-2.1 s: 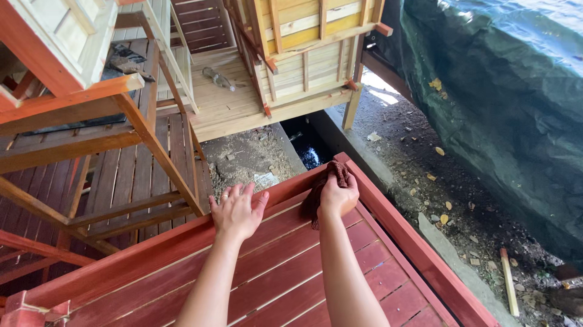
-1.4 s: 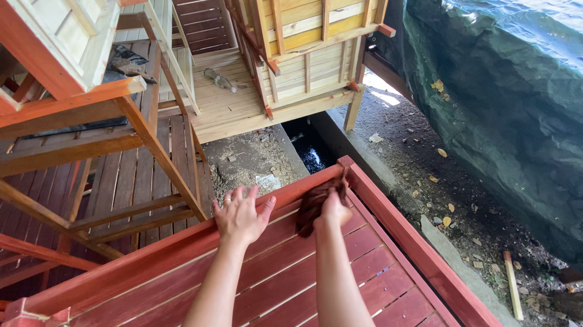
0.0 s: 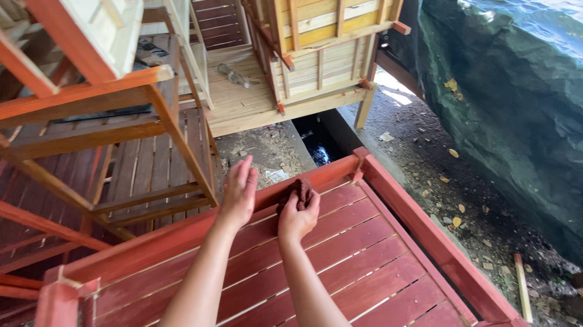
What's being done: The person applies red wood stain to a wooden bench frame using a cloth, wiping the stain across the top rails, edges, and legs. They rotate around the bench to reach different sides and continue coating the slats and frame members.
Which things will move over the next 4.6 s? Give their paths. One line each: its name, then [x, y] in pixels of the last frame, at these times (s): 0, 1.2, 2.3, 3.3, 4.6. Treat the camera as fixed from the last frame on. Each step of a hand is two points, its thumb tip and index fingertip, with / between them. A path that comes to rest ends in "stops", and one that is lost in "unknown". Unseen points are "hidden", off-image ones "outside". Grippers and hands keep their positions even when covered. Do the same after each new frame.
dark red-brown staining cloth: [297, 194] [251, 225] [277, 203] [314, 216] [303, 218]
left hand: [251, 170]/[250, 156] [219, 220]/[253, 214] [259, 197]/[279, 189] [287, 203]/[303, 207] [277, 205]/[291, 196]
right hand: [296, 190]/[308, 189] [264, 200]/[259, 188] [306, 195]/[286, 191] [338, 199]/[317, 192] [354, 220]/[355, 210]

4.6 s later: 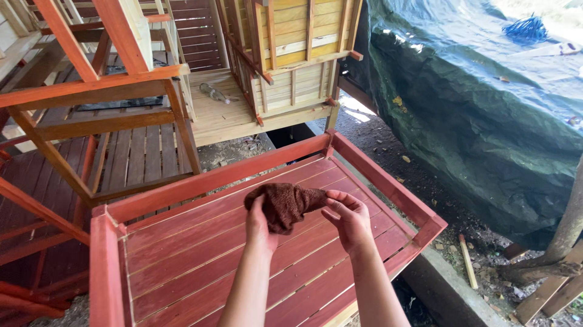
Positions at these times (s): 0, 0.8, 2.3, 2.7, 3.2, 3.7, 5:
dark red-brown staining cloth: [285, 204] [328, 201] [337, 158] [394, 207] [428, 238] [363, 181] [437, 233]
left hand: [262, 194]/[274, 188] [307, 190]/[323, 190] [310, 219]/[310, 227] [361, 222]/[359, 229] [349, 221]/[348, 229] [327, 216]/[328, 224] [347, 219]/[348, 226]
right hand: [329, 202]/[329, 194] [345, 188]/[343, 173] [334, 169]/[335, 156] [396, 226]/[389, 202] [432, 258]/[424, 234] [355, 191]/[351, 184] [414, 249]/[415, 240]

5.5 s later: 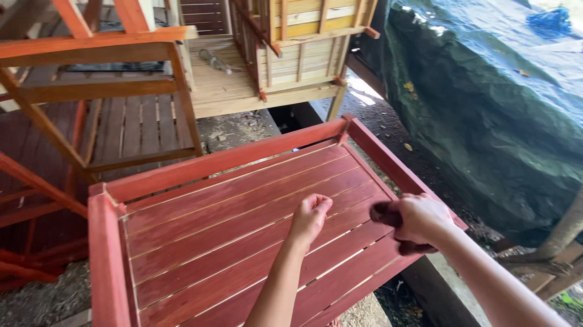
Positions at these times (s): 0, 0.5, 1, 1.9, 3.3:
dark red-brown staining cloth: [399, 225] [297, 182] [194, 172] [232, 166] [267, 164]
left hand: [329, 199]/[330, 205] [253, 198]/[252, 195] [200, 244]/[198, 238] [214, 210]/[214, 207] [237, 209]/[237, 206]
right hand: [402, 234]/[394, 216] [293, 174]/[296, 164] [184, 184]/[182, 166] [227, 172]/[224, 167] [260, 172]/[266, 155]

